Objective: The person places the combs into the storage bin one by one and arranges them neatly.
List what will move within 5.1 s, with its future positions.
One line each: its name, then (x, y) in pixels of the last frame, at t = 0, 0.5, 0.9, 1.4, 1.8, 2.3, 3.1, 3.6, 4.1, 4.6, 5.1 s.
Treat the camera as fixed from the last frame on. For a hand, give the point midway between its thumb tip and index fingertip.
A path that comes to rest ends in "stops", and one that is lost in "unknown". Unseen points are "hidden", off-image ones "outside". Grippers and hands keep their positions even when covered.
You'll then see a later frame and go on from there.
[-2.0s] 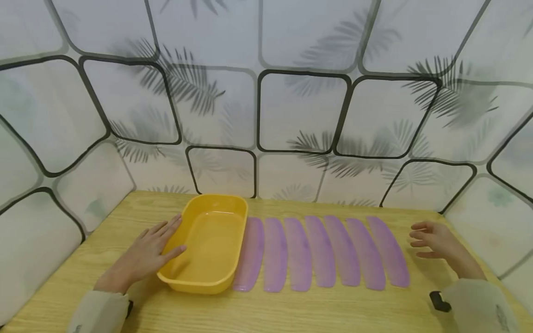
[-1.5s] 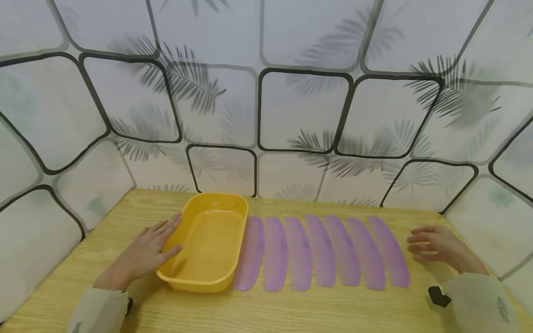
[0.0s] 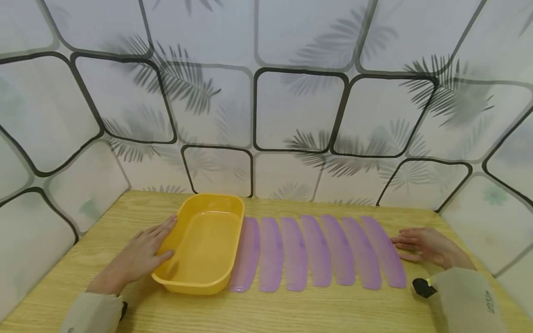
translucent purple comb: (386, 251) (386, 251) (384, 249) (384, 250) (384, 250) (385, 245) (371, 235) (362, 230) (347, 226) (333, 219) (316, 219)
right hand: (397, 233) (396, 233) (392, 236) (386, 235) (385, 235) (389, 232) (378, 222) (371, 219) (357, 214) (342, 209) (325, 208)

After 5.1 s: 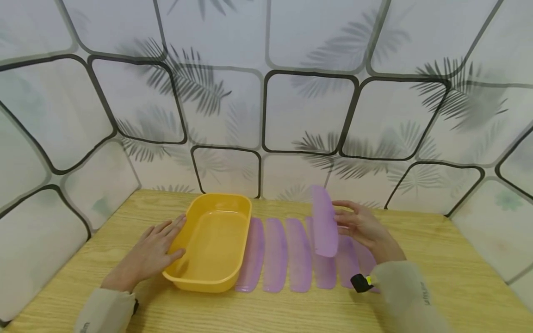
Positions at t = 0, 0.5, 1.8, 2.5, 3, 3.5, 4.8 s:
translucent purple comb: (324, 221) (313, 222) (276, 223) (260, 224) (250, 227) (235, 228) (205, 242)
right hand: (333, 210) (322, 211) (284, 210) (268, 211) (258, 213) (245, 212) (217, 228)

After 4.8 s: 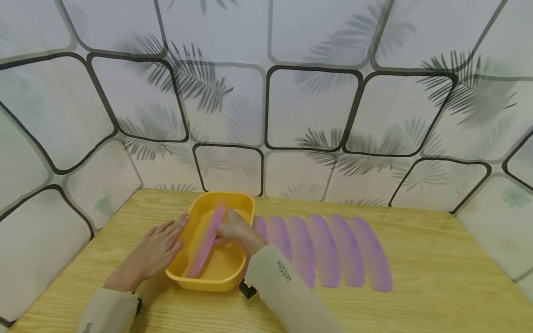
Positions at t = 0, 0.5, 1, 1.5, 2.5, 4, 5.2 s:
right hand: (220, 226) (230, 211) (251, 203) (275, 201) (303, 201) (354, 209) (380, 211)

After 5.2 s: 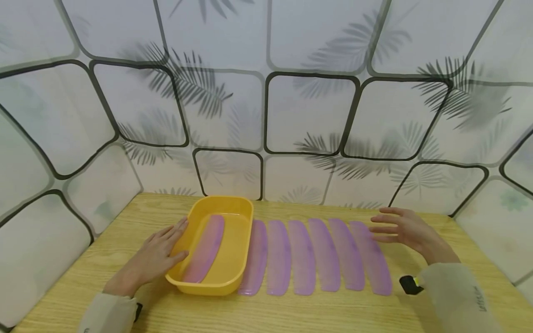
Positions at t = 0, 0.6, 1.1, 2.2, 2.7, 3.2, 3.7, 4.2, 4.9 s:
translucent purple comb: (374, 257) (374, 257) (374, 257) (374, 257) (373, 255) (375, 256) (367, 248) (356, 243) (339, 238)
right hand: (379, 213) (386, 219) (389, 225) (381, 232) (374, 234) (370, 234) (366, 225) (360, 221) (340, 218)

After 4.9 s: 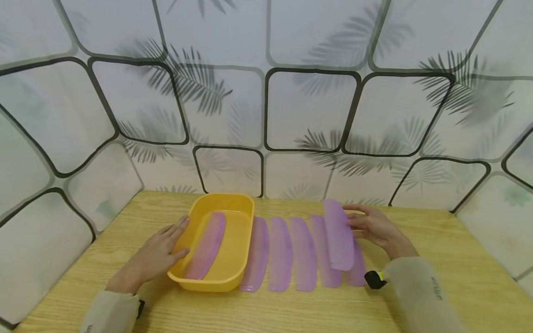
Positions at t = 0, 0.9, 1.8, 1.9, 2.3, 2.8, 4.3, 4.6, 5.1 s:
translucent purple comb: (340, 235) (318, 231) (293, 228) (291, 228) (280, 228) (269, 229) (228, 229) (219, 234) (210, 239)
right hand: (341, 215) (321, 211) (299, 207) (296, 207) (286, 207) (277, 207) (241, 207) (233, 210) (227, 217)

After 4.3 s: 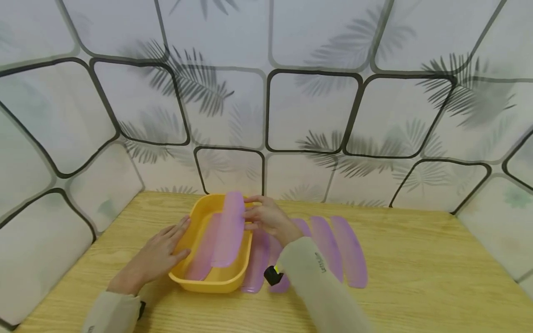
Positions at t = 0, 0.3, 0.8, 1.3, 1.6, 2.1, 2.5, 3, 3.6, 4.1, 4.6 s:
translucent purple comb: (229, 230) (221, 234) (211, 240) (209, 246) stops
right hand: (242, 207) (235, 211) (228, 218) (229, 216) (244, 206) (261, 202) (275, 202) (289, 202) (306, 203) (321, 205) (331, 207)

